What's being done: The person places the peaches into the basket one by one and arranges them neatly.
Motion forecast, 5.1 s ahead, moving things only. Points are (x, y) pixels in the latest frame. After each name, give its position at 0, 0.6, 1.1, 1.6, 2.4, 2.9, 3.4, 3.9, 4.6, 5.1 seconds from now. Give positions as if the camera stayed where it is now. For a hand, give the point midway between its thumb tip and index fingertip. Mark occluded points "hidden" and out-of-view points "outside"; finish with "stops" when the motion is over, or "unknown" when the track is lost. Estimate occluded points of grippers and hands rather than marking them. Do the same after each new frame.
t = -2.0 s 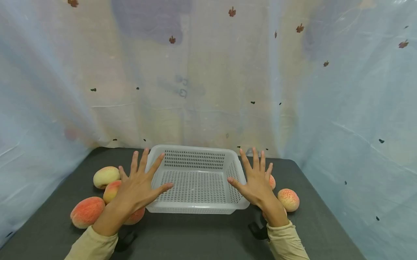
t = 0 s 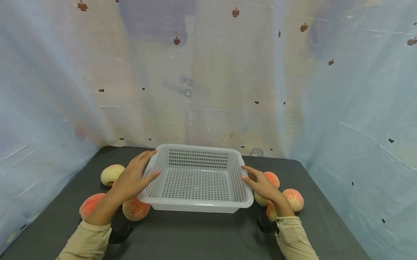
red-orange peach: (94, 207) (94, 207) (94, 207) (94, 207) (94, 207) (97, 208) (91, 206) (93, 196) (112, 178) (129, 166)
left hand: (155, 162) (147, 161) (131, 164) (107, 175) (94, 200) (95, 202) (89, 200) (89, 191) (110, 174) (126, 163)

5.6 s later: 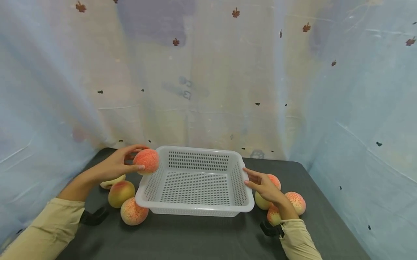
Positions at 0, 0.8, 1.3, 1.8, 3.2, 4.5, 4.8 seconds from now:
red-orange peach: (146, 162) (165, 154) (173, 157) (174, 162) (172, 173) stops
left hand: (144, 158) (164, 149) (171, 151) (173, 159) (174, 163) (160, 148) (147, 143)

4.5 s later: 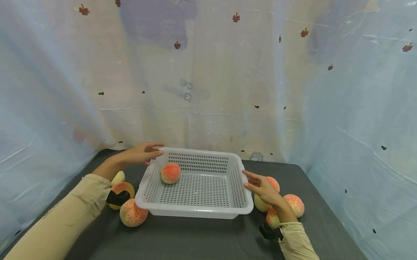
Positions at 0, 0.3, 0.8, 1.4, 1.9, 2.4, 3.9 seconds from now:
left hand: (161, 149) (148, 145) (130, 147) (113, 152) (98, 157) (93, 162) (106, 172)

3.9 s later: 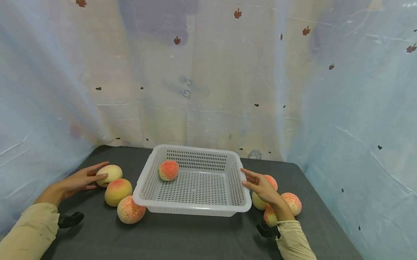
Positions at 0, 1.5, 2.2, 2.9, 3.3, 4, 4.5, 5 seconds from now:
pale yellow speckled peach: (109, 176) (103, 163) (113, 157) (130, 156) (141, 160) (156, 167) (162, 171) (162, 177)
left hand: (104, 169) (96, 159) (106, 152) (125, 152) (137, 157) (153, 164) (159, 169) (161, 175)

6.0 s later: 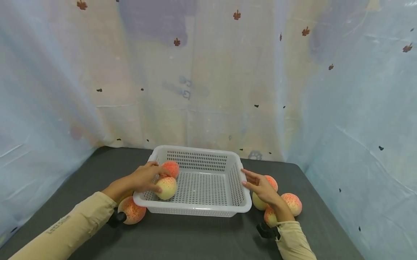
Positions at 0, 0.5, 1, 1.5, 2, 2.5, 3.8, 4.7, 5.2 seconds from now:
left hand: (164, 184) (163, 177) (159, 170) (147, 165) (135, 163) (126, 165) (115, 178) (114, 188) (114, 186)

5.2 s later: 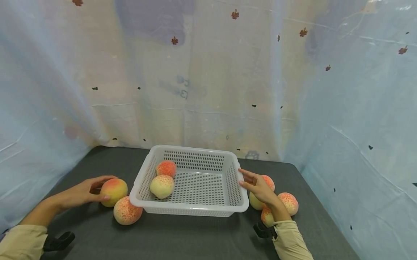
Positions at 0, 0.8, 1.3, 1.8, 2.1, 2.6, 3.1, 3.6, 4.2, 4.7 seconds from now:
yellow peach with red blush: (113, 193) (107, 185) (106, 181) (109, 176) (113, 174) (120, 170) (128, 168) (136, 168) (147, 164) (158, 160)
left hand: (110, 186) (101, 179) (100, 174) (104, 170) (108, 168) (115, 165) (123, 163) (132, 164) (143, 159) (155, 155)

